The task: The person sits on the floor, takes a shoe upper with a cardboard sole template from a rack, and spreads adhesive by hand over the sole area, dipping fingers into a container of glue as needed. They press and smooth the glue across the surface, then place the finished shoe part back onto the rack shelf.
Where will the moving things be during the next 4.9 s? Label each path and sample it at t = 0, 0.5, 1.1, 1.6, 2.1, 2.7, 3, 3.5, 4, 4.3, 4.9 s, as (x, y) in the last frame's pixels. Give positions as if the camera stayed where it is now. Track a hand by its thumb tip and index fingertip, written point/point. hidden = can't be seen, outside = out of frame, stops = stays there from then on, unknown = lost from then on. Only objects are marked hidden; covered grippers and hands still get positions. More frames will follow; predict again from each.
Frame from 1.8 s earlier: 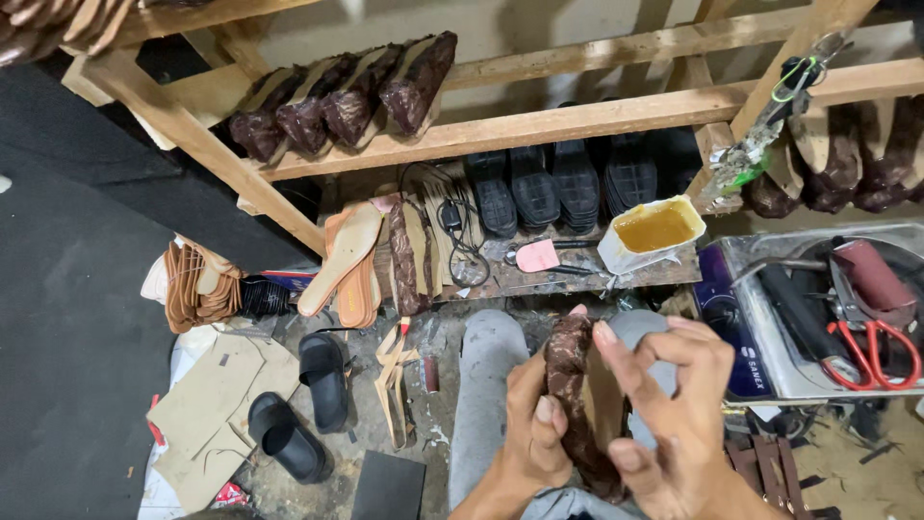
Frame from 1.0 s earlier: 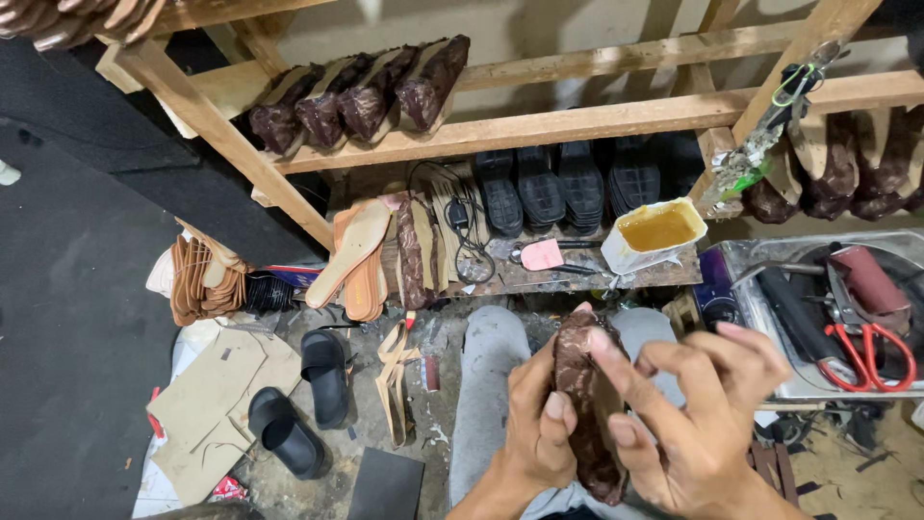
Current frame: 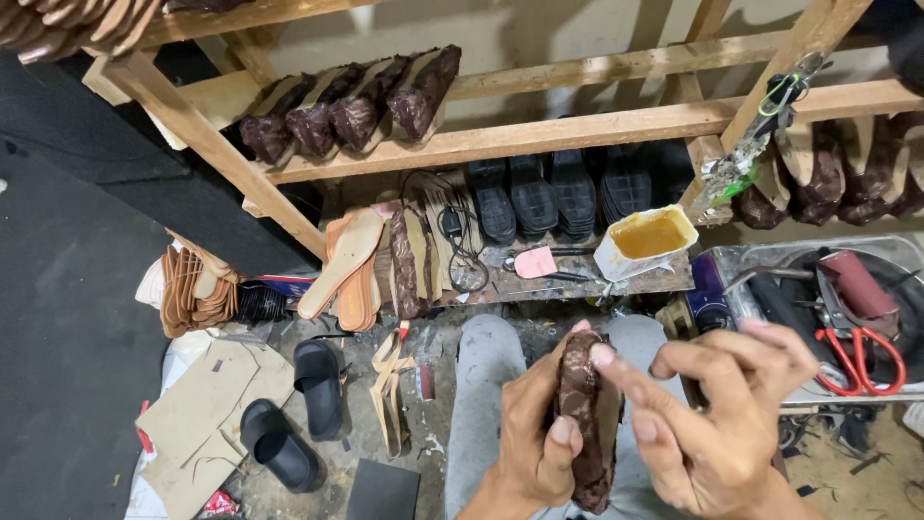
brown shoe upper with cardboard sole: (588, 416) (592, 426) (579, 418) (538, 400) (586, 390) (599, 423) (598, 426) (595, 422) (598, 422) (601, 426) (606, 430)
left hand: (568, 415)/(577, 337) (558, 407)/(594, 347) (511, 382)/(582, 351) (473, 353)/(542, 339) (539, 352)/(564, 302) (564, 372)/(573, 309) (563, 374)/(576, 312) (559, 369)/(575, 311) (552, 384)/(580, 314) (573, 378)/(584, 312) (574, 395)/(592, 318)
right hand: (637, 407)/(611, 356) (631, 406)/(606, 350) (660, 374)/(631, 331) (676, 266)/(657, 238) (665, 339)/(634, 298) (662, 399)/(612, 333) (659, 404)/(609, 341) (638, 413)/(611, 352) (638, 426)/(611, 375) (651, 412)/(622, 365) (661, 413)/(627, 371)

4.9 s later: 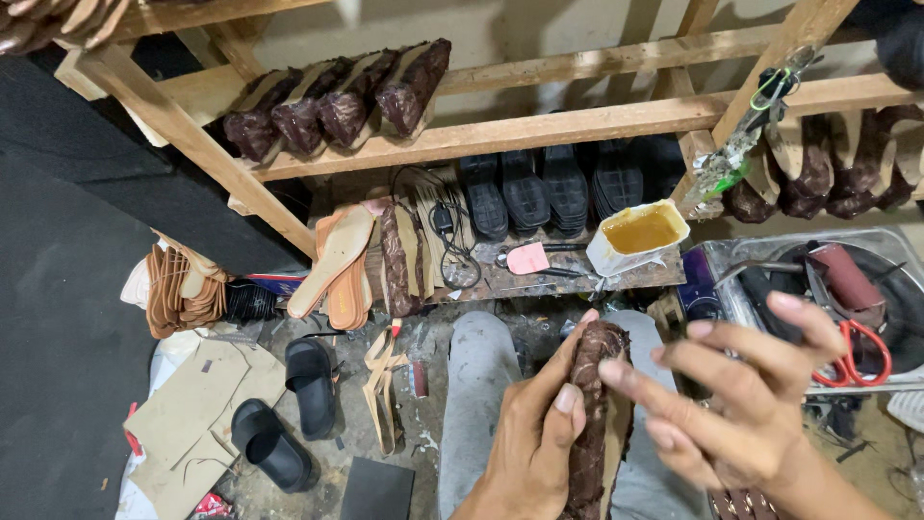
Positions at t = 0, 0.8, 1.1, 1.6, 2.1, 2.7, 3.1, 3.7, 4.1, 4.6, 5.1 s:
brown shoe upper with cardboard sole: (598, 432) (599, 429) (594, 429) (580, 417) (559, 404) (557, 400) (550, 361) (504, 393) (528, 396) (571, 396) (577, 404)
left hand: (566, 399)/(584, 318) (560, 400)/(592, 324) (550, 391)/(591, 323) (530, 371)/(580, 311) (487, 370)/(564, 298) (483, 377)/(558, 304) (439, 306)/(512, 271) (464, 404)/(482, 355) (489, 400)/(490, 353) (536, 427)/(530, 356) (537, 450)/(536, 366)
right hand: (653, 414)/(619, 372) (663, 407)/(626, 361) (651, 415)/(616, 368) (627, 406)/(604, 364) (591, 434)/(584, 375) (639, 432)/(627, 389) (748, 404)/(742, 316) (678, 262)/(659, 231) (673, 252)/(655, 243) (622, 390)/(597, 312) (648, 409)/(610, 333)

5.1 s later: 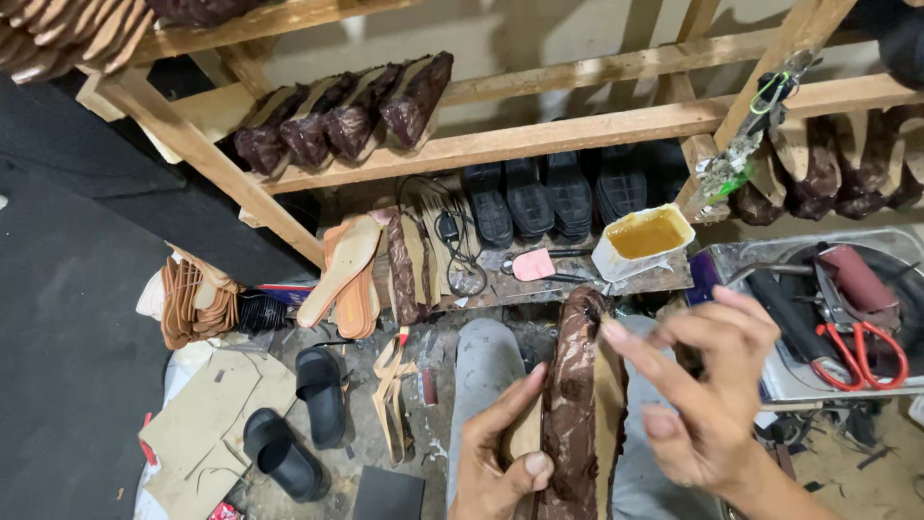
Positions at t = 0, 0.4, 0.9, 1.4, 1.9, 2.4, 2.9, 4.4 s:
brown shoe upper with cardboard sole: (582, 413) (585, 414) (587, 415) (587, 416) (586, 417) (586, 416) (534, 415) (583, 415)
left hand: (542, 459)/(540, 375) (545, 461)/(546, 378) (545, 455)/(550, 376) (542, 458)/(548, 378) (545, 462)/(550, 382) (541, 460)/(552, 381) (483, 420)/(507, 384) (543, 412)/(556, 356)
right hand: (649, 417)/(610, 342) (649, 422)/(614, 354) (648, 449)/(605, 384) (655, 456)/(610, 400) (665, 418)/(617, 366) (658, 391)/(615, 347) (678, 259)/(657, 233) (655, 439)/(604, 366)

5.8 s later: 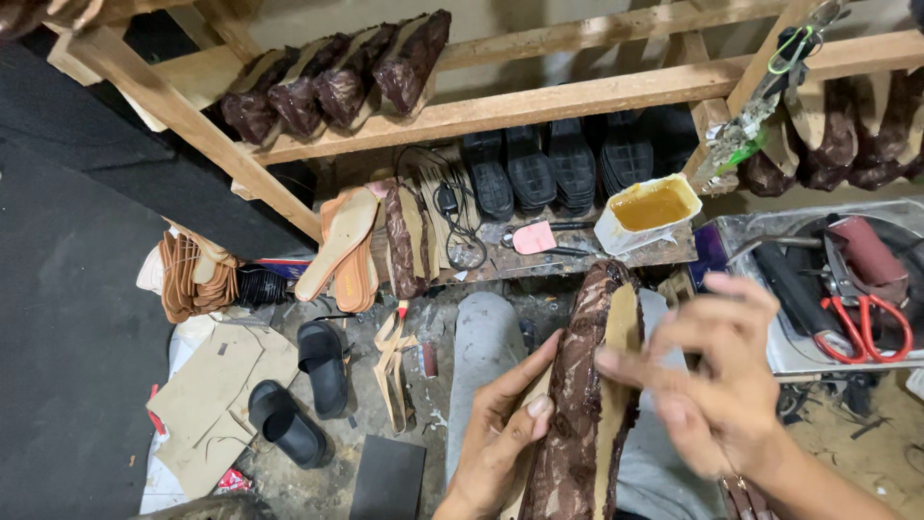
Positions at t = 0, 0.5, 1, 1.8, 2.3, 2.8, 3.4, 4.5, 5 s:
brown shoe upper with cardboard sole: (583, 399) (566, 394) (538, 381) (578, 368) (581, 371) (584, 373) (581, 375) (583, 376) (579, 383)
left hand: (544, 402)/(558, 341) (516, 391)/(538, 356) (488, 380)/(511, 351) (542, 372)/(555, 307) (545, 374)/(558, 307) (544, 371)/(559, 307) (544, 367)/(556, 306) (541, 375)/(560, 310) (547, 392)/(559, 321)
right hand: (657, 389)/(612, 344) (700, 208)/(672, 193) (685, 234)/(667, 220) (678, 436)/(597, 346) (652, 434)/(604, 354) (638, 445)/(600, 375) (624, 460)/(588, 403) (636, 407)/(595, 360) (649, 371)/(610, 328)

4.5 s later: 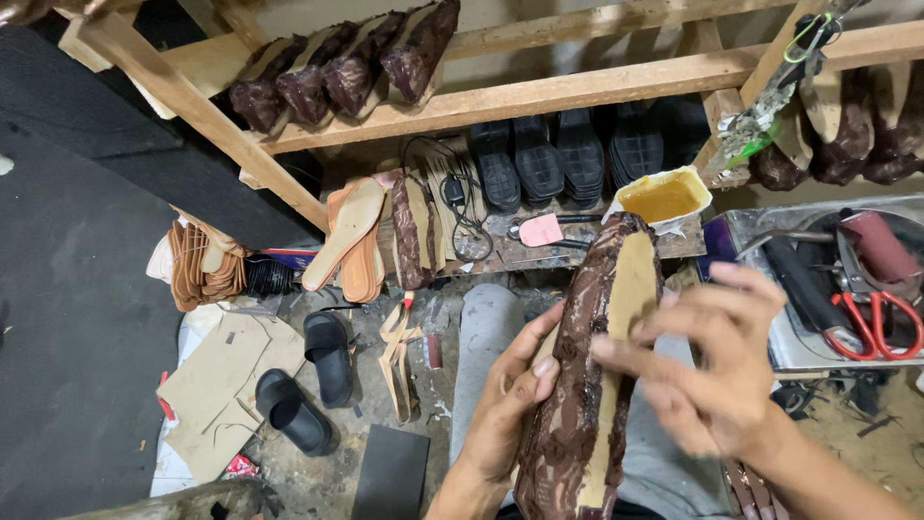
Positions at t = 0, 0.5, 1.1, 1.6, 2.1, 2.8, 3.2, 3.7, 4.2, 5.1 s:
brown shoe upper with cardboard sole: (591, 370) (587, 376) (586, 380) (583, 388) (568, 337) (546, 328) (564, 318) (574, 326) stops
left hand: (549, 367)/(568, 304) (555, 385)/(567, 315) (554, 396)/(562, 323) (553, 395)/(563, 326) (577, 414)/(518, 291) (551, 378)/(517, 308) (574, 363)/(538, 300) (584, 376)/(549, 314) stops
right hand: (643, 401)/(603, 354) (657, 365)/(619, 322) (670, 325)/(633, 286) (672, 287)/(648, 252) (653, 260)/(659, 210) (690, 226)/(666, 214) (654, 307)/(624, 253) (692, 368)/(603, 301) (660, 382)/(602, 315) (653, 393)/(598, 338)

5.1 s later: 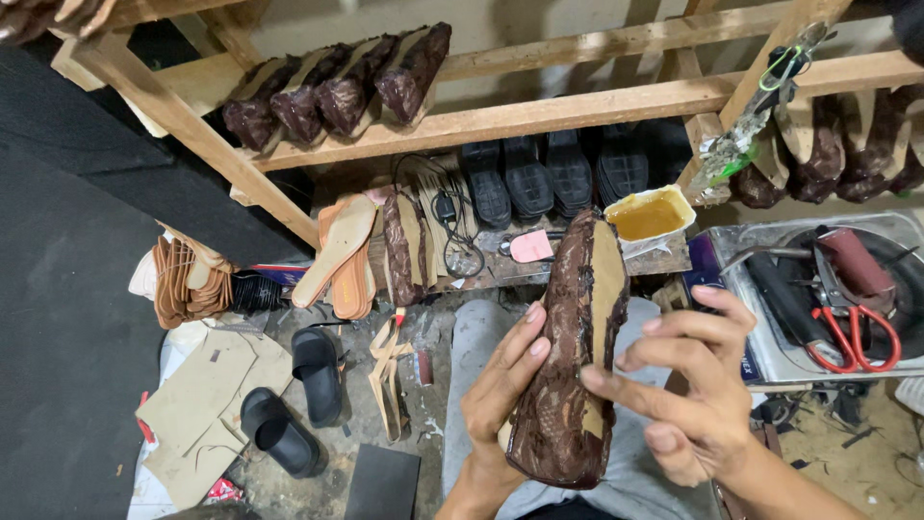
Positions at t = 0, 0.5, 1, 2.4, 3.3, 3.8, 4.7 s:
brown shoe upper with cardboard sole: (572, 351) (573, 349) (570, 353) (578, 374) (548, 331) (563, 316) (566, 325)
left hand: (580, 398)/(546, 341) (580, 397)/(548, 338) (574, 397)/(545, 341) (580, 432)/(552, 370) (554, 370)/(522, 321) (569, 355)/(544, 314) (567, 364)/(548, 322)
right hand: (643, 414)/(590, 359) (645, 436)/(598, 375) (637, 396)/(597, 353) (666, 281)/(625, 258) (671, 243)/(650, 235) (639, 391)/(575, 304) (652, 385)/(590, 331)

